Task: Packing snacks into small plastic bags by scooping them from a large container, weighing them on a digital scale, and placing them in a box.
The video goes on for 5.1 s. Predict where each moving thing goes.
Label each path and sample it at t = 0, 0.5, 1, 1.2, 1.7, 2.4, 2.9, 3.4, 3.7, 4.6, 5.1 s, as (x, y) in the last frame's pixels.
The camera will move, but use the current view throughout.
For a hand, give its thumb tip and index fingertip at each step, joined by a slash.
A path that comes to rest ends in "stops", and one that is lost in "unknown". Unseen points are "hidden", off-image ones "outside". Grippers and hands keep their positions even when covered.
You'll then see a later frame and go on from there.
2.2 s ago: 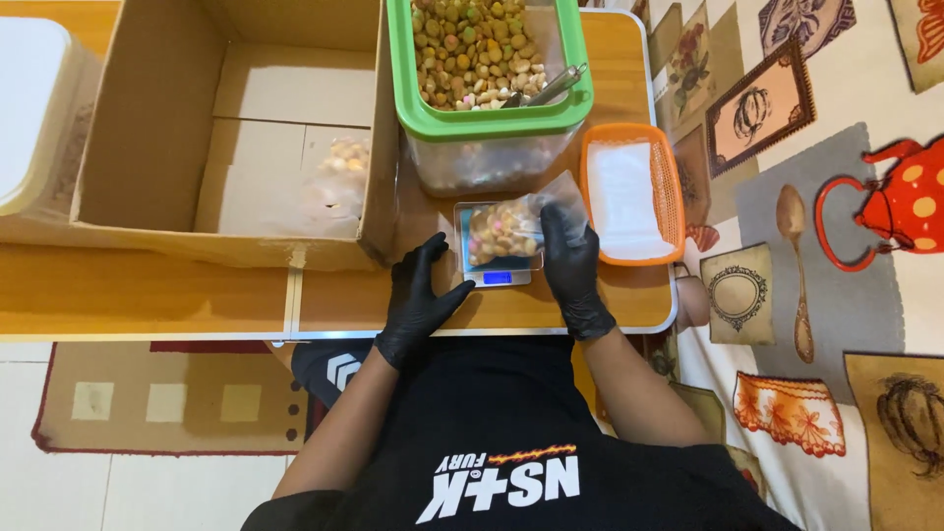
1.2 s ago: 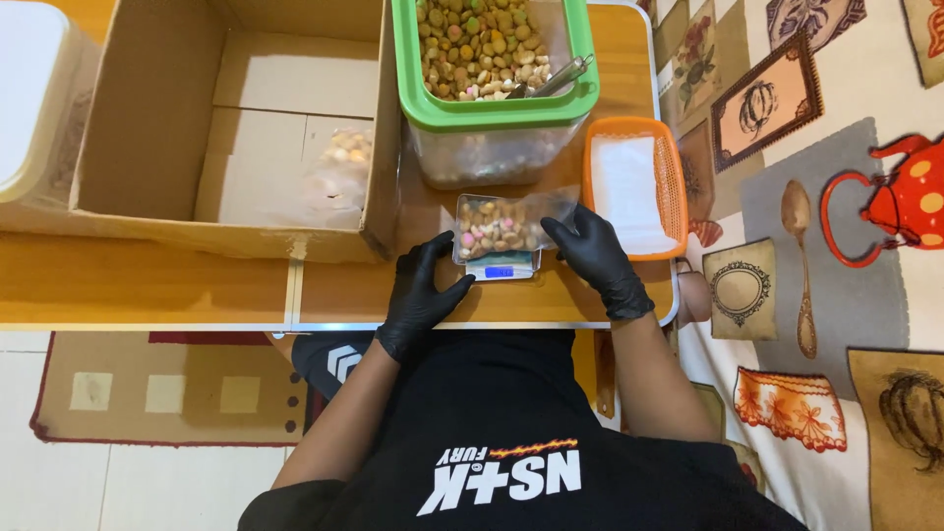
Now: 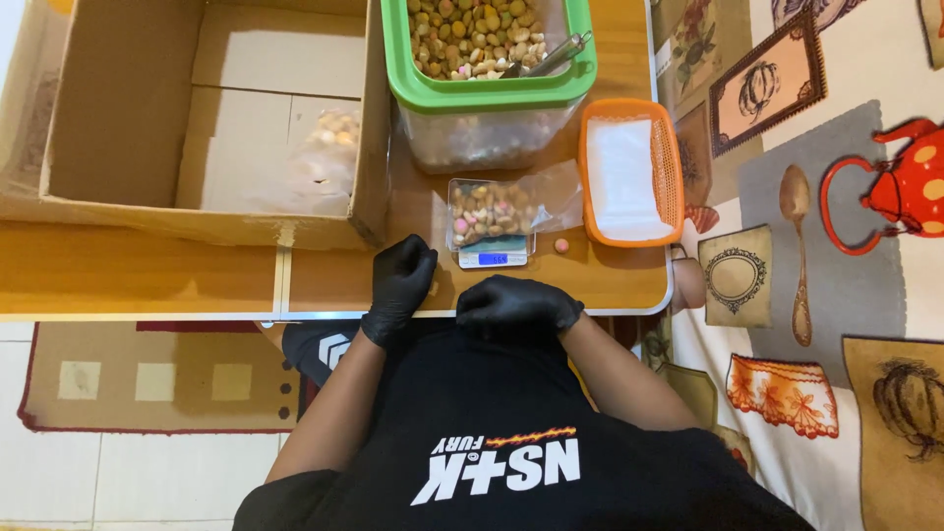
small clear plastic bag of snacks: (504, 208) (504, 208) (504, 208) (504, 208) (504, 208) (504, 208) (504, 208) (504, 208) (503, 210) (498, 201) (482, 190)
left hand: (430, 249)/(426, 262) (431, 250)/(425, 267) (435, 249)/(428, 266) (435, 250)/(429, 265) (435, 250)/(428, 265) (436, 249)/(429, 266) (438, 249)/(431, 267) (439, 247)/(432, 265) (437, 247)/(431, 264) (473, 230)/(454, 209) (517, 236)/(463, 163)
right hand: (453, 323)/(448, 319) (460, 321)/(448, 315) (459, 318)/(449, 314) (460, 319)/(449, 314) (458, 318)/(451, 317) (458, 318)/(449, 316) (459, 320)/(448, 315) (558, 254)/(547, 237) (570, 211)/(585, 203) (526, 177)/(530, 171) (526, 212)/(517, 166)

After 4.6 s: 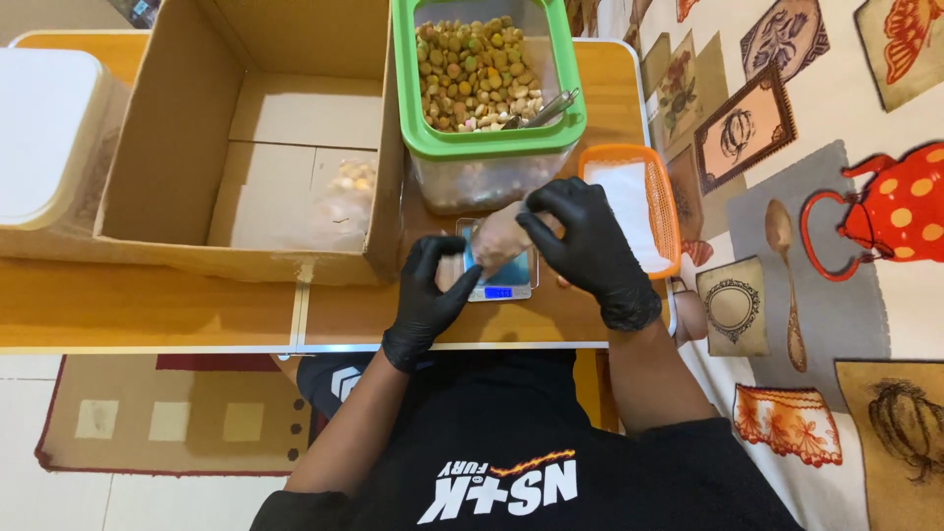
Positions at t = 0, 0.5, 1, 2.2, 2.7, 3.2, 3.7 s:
small clear plastic bag of snacks: (501, 237) (487, 228) (495, 284) (520, 285) (521, 283) (525, 284) (528, 289)
metal scoop: (528, 119) (528, 119) (528, 119) (480, 115) (475, 119) (462, 124) (466, 127)
left hand: (479, 264)/(461, 245) (518, 268)/(469, 204) (507, 278)/(488, 260) (520, 313)/(492, 251) (523, 314)/(493, 251) (528, 319)/(500, 254) (531, 324)/(504, 257)
right hand: (525, 215)/(529, 210) (521, 244)/(511, 204) (531, 219)/(512, 198) (497, 97)/(505, 103) (490, 100)/(499, 105) (477, 120)/(485, 118) (486, 121)/(489, 127)

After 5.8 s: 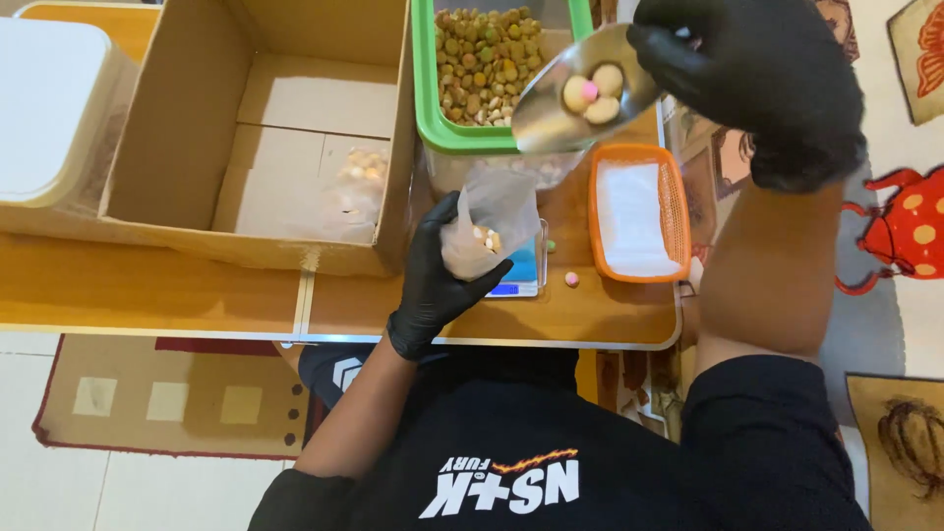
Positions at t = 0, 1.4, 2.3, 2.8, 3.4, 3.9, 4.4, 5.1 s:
small clear plastic bag of snacks: (485, 230) (471, 226) (448, 242) (446, 249) (461, 247) (468, 252) (485, 267) (505, 261)
metal scoop: (587, 91) (564, 145) (529, 94) (509, 121) (539, 121) (521, 123) (503, 110) (503, 110)
left hand: (507, 265)/(460, 197) (493, 252)/(432, 193) (486, 260)/(451, 218) (484, 268)/(441, 220) (492, 273)/(443, 219) (494, 277)/(438, 226) (504, 279)/(468, 245) (531, 283)/(481, 205)
right hand: (641, 23)/(647, 30) (614, 89)/(639, 100) (602, 38)/(606, 48) (507, 108)/(533, 108) (561, 92)/(558, 110) (552, 76)/(544, 78) (547, 241)/(510, 211) (505, 263)/(519, 231)

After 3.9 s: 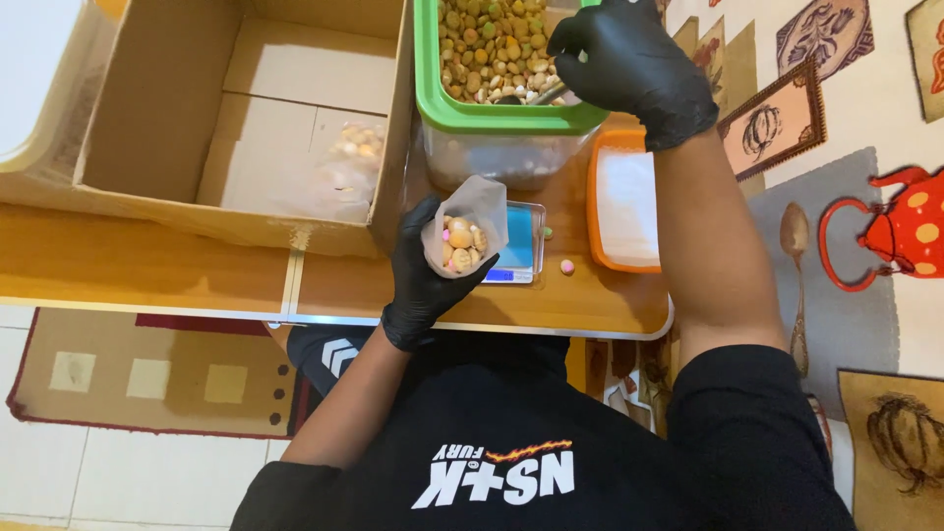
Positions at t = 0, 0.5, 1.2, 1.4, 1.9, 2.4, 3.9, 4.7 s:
small clear plastic bag of snacks: (465, 232) (481, 248) (502, 242) (524, 214) (514, 226) stops
metal scoop: (524, 99) (507, 82) (507, 82) (507, 82) (507, 82) (507, 82) (507, 82) (502, 90)
left hand: (491, 259)/(435, 203) (501, 260)/(465, 225) (529, 265)/(480, 183) (501, 257)/(448, 186) (468, 245)/(454, 223) (457, 238)/(450, 226) (453, 234)/(443, 251) (448, 234)/(436, 251)
right hand: (560, 49)/(551, 51) (552, 222)/(516, 187) (504, 244)/(519, 211) (548, 200)/(560, 203) (546, 214)/(543, 226) (614, 215)/(628, 192) (418, 322)/(418, 324) (532, 25)/(511, 36)

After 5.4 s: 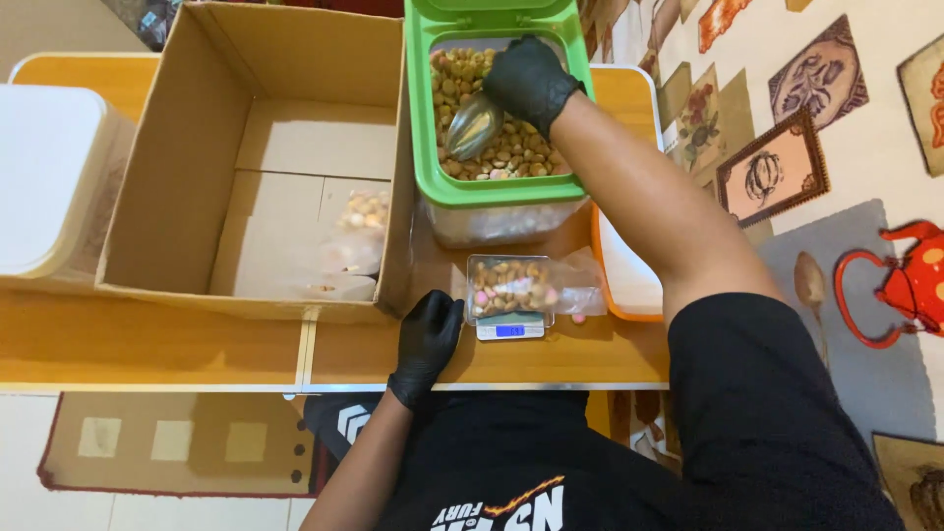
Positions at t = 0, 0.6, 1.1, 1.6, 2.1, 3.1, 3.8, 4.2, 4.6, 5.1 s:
small clear plastic bag of snacks: (524, 288) (524, 288) (524, 288) (524, 288) (524, 288) (524, 288) (524, 288) (549, 289) stops
metal scoop: (475, 125) (469, 126) (468, 132) (460, 136) (465, 100) (473, 71) (686, 269) (656, 303) (657, 302) (647, 307)
left hand: (460, 303)/(449, 318) (461, 299)/(454, 314) (461, 301)/(454, 313) (461, 303)/(454, 313) (461, 304)/(455, 312) (463, 308)/(457, 313) (480, 308)/(475, 304) (552, 317)/(546, 265) (538, 315)/(544, 267) (530, 301)/(541, 279)
right hand: (508, 97)/(506, 97) (500, 116)/(504, 116) (514, 108)/(516, 124) (509, 126)/(503, 135) (518, 111)/(509, 110) (504, 105)/(501, 118) (740, 308)/(732, 302) (705, 327)/(704, 310) (700, 327)/(702, 307) (688, 327)/(689, 308)

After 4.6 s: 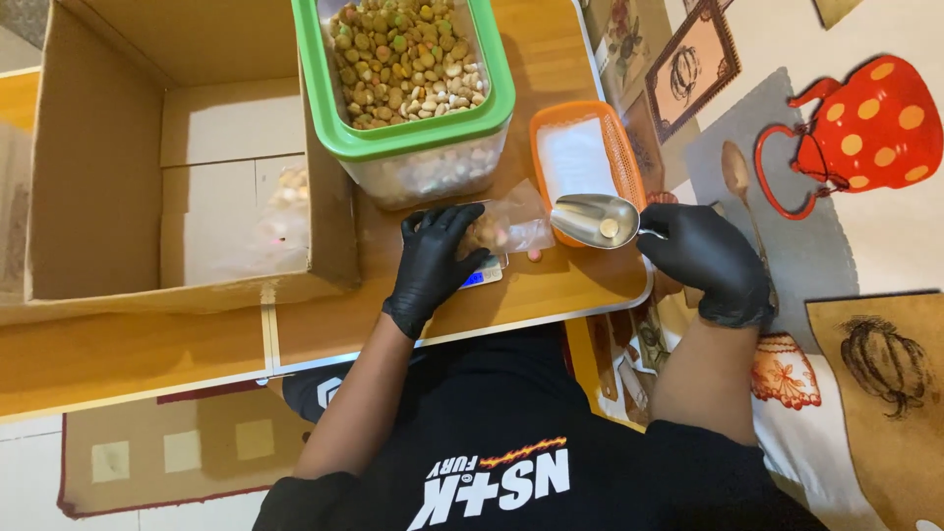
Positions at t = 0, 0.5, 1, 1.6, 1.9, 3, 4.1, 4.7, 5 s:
small clear plastic bag of snacks: (497, 230) (497, 230) (490, 231) (489, 234) (493, 232) (486, 233) (465, 239) stops
metal scoop: (597, 221) (587, 228) (538, 223) (547, 229) (562, 218) (541, 225) (589, 148) (576, 126) (565, 125)
left hand: (485, 256)/(481, 207) (473, 243)/(478, 218) (473, 245)/(474, 221) (474, 245)/(473, 223) (473, 245)/(472, 223) (472, 244)/(473, 222) (402, 276)/(401, 285) stops
right hand: (635, 235)/(638, 217) (622, 237)/(625, 220) (578, 230)/(575, 214) (592, 230)/(587, 213) (599, 228)/(602, 211) (581, 230)/(582, 213) (641, 191)/(628, 166) (622, 171)/(616, 144) (624, 175)/(607, 142)

